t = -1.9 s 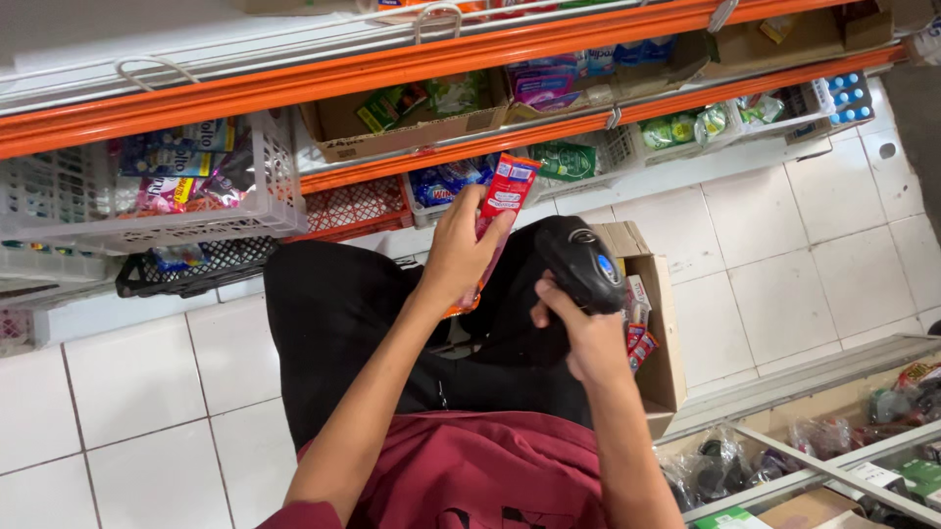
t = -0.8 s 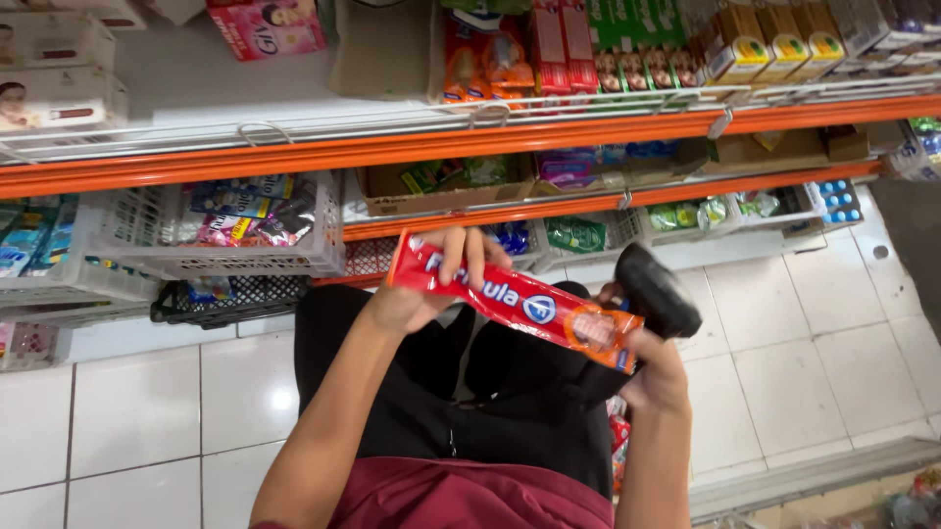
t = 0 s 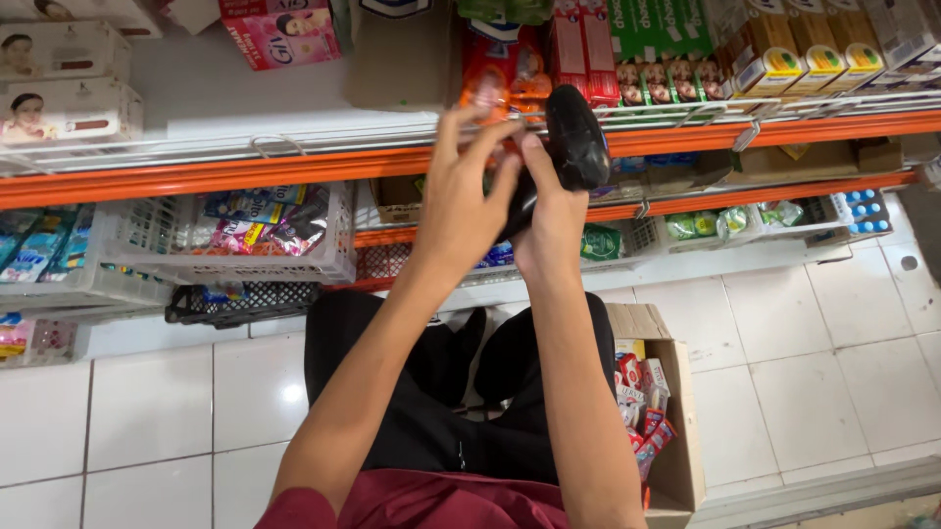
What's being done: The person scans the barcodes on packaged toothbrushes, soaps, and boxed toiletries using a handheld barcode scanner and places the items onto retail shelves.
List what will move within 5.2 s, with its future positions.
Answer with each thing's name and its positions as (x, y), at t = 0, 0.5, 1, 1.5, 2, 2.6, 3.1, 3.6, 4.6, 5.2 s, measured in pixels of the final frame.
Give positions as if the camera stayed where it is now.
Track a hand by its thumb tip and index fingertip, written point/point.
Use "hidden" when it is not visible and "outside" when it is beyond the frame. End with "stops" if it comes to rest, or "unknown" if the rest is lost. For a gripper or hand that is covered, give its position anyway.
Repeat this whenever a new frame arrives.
black handheld barcode scanner: (570, 147) (666, 325) (622, 437) (627, 439) (636, 382) (638, 355) (593, 324) (591, 156) (625, 430) (627, 437)
red Formula toothbrush pack: hidden hidden (639, 424) (638, 422) (643, 335) (578, 300) (530, 250) (524, 124) hidden hidden
left hand: (515, 159)/(515, 121) (594, 236)/(604, 232) (624, 396)/(625, 391) (620, 392)/(617, 389) (645, 329)/(637, 329) (580, 275)/(583, 240) (537, 210)/(551, 171) (536, 222)/(531, 153) (644, 374)/(646, 368) (610, 395)/(609, 392)
right hand: (530, 143)/(541, 120) (633, 332)/(639, 323) (606, 441)/(617, 439) (614, 442)/(631, 442) (623, 394)/(650, 361) (606, 361)/(638, 345) (551, 331)/(566, 313) (542, 165)/(564, 125) (610, 436)/(618, 439) (611, 444)/(622, 437)

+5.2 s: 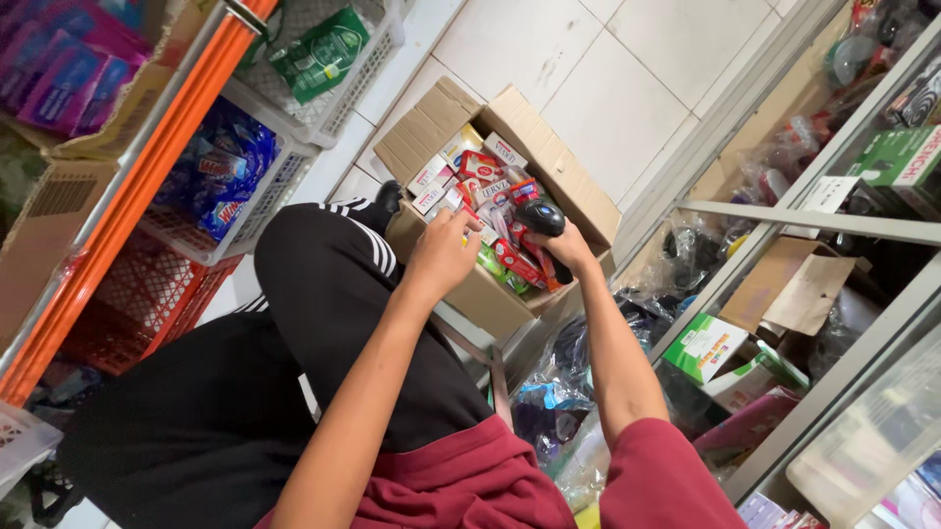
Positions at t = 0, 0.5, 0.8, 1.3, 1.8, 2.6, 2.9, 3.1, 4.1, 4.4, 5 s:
black handheld barcode scanner: (543, 220) (521, 229) (428, 270) (319, 300) (50, 372) outside outside outside (529, 232) (536, 228) (576, 225)
red Formula toothbrush pack: (529, 206) (465, 214) (358, 222) (81, 334) outside outside outside outside hidden hidden hidden
left hand: (475, 234)/(475, 227) (483, 233)/(479, 209) (399, 232)/(390, 208) (129, 317)/(41, 223) outside outside outside outside (445, 202)/(447, 196) (444, 200)/(448, 194) (447, 192)/(449, 188)
right hand: (531, 239)/(539, 222) (487, 255)/(488, 230) (387, 309)/(401, 280) (274, 334)/(279, 299) (20, 433)/(21, 385) outside outside outside (526, 250)/(536, 245) (525, 243)/(541, 249) (567, 244)/(579, 244)

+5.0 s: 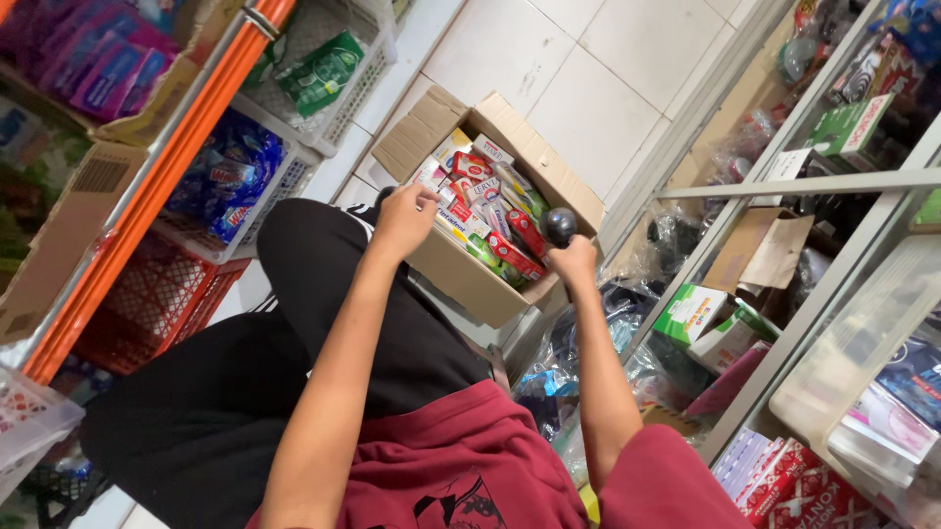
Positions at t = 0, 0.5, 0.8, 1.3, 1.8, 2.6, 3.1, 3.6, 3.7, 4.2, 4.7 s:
black handheld barcode scanner: (559, 228) (483, 215) (348, 290) (233, 363) (251, 392) (102, 320) outside (79, 237) (140, 242) (448, 198) (473, 189)
red Formula toothbrush pack: (529, 238) (359, 183) (184, 256) (55, 346) (9, 355) outside outside outside outside hidden hidden
left hand: (429, 203)/(431, 199) (378, 177)/(385, 162) (193, 259)/(183, 219) (71, 365)/(60, 287) (25, 377)/outside outside outside outside outside (402, 192)/(402, 171) (434, 177)/(430, 175)
right hand: (552, 246)/(564, 247) (460, 239)/(450, 207) (341, 340)/(346, 317) (240, 404)/(241, 387) (258, 432)/(261, 413) (102, 396)/(95, 340) outside (28, 269)/(46, 240) (112, 278)/(124, 244) (441, 221)/(449, 204) (475, 213)/(479, 187)

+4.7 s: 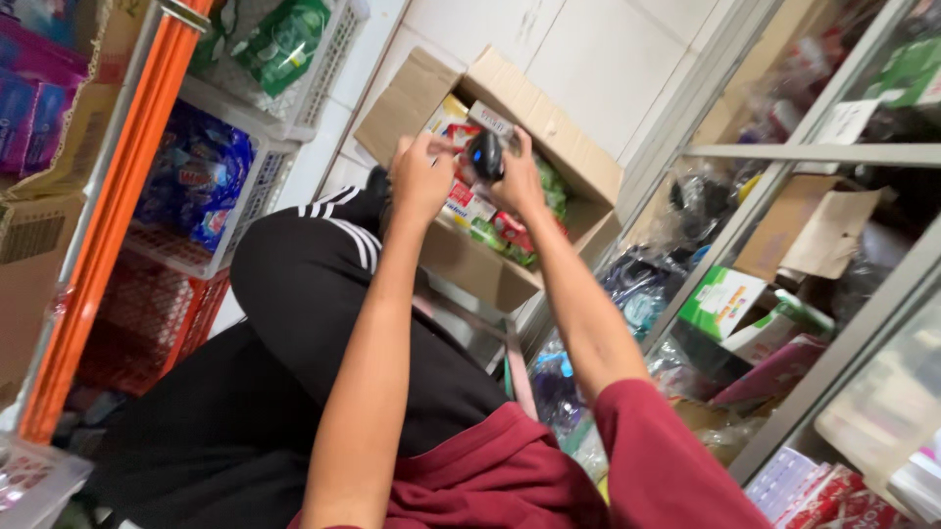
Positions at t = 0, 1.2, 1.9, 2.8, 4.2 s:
black handheld barcode scanner: (485, 157) (470, 235) (130, 439) outside (470, 189)
green and white toothbrush pack: hidden (317, 224) (171, 334) outside hidden
left hand: (443, 152)/(438, 150) (307, 239)/(231, 189) (96, 403)/(59, 342) outside (456, 174)/(453, 162)
right hand: (488, 184)/(492, 154) (428, 280)/(425, 242) (138, 482)/(143, 465) outside (457, 209)/(471, 197)

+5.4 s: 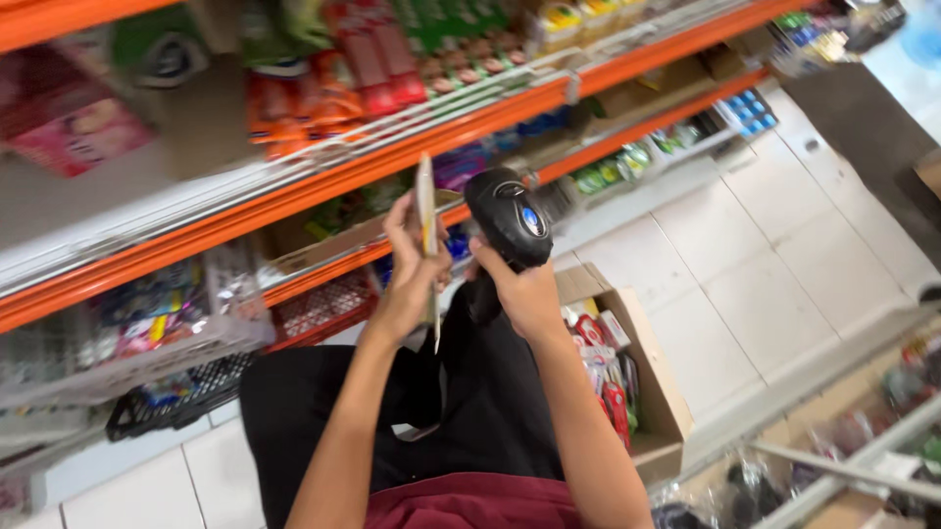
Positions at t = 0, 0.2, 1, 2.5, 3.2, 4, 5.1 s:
black handheld barcode scanner: (507, 222) (418, 246) (266, 330) (433, 175) (575, 360) (584, 368) (403, 261)
green and white toothbrush pack: (429, 247) (334, 263) (246, 282) (281, 37) hidden hidden (278, 38)
left hand: (445, 259)/(409, 187) (334, 266)/(323, 215) (261, 279)/(243, 243) (296, 30)/(238, 12) (582, 330)/(588, 321) (564, 330)/(567, 329) (375, 246)/(369, 210)
right hand: (478, 246)/(484, 228) (393, 288)/(394, 275) (258, 375)/(261, 343) (398, 194)/(407, 188) (563, 367)/(577, 362) (591, 386)/(593, 369) (373, 299)/(384, 292)

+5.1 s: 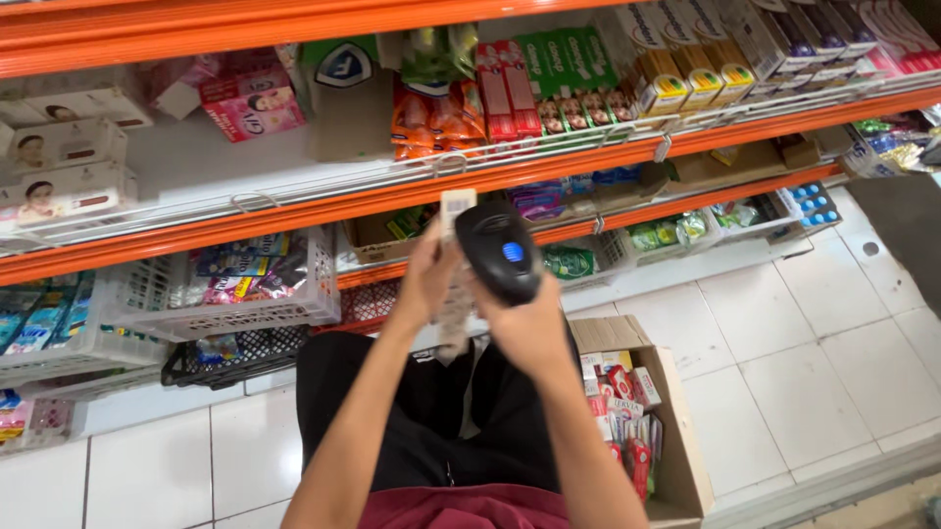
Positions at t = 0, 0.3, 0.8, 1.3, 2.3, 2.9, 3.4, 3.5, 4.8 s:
black handheld barcode scanner: (498, 254) (435, 283) (436, 310) (498, 225) (498, 188) (600, 291) (645, 416) (635, 421) (610, 426)
green and white toothbrush pack: (456, 272) (416, 266) (398, 253) (427, 186) (419, 57) (400, 71) hidden hidden hidden
left hand: (463, 243)/(462, 211) (420, 237)/(422, 209) (394, 243)/(387, 198) (454, 276)/(436, 213) (421, 88)/(389, 43) (553, 319)/(560, 295) (623, 391)/(620, 383) (614, 392)/(612, 387) (606, 393)/(603, 391)
right hand: (466, 281)/(474, 279) (405, 304)/(420, 285) (403, 344)/(431, 301) (459, 253)/(474, 230) (457, 208)/(464, 202) (576, 302)/(592, 292) (636, 425)/(649, 422) (628, 431)/(643, 423) (615, 443)/(623, 446)

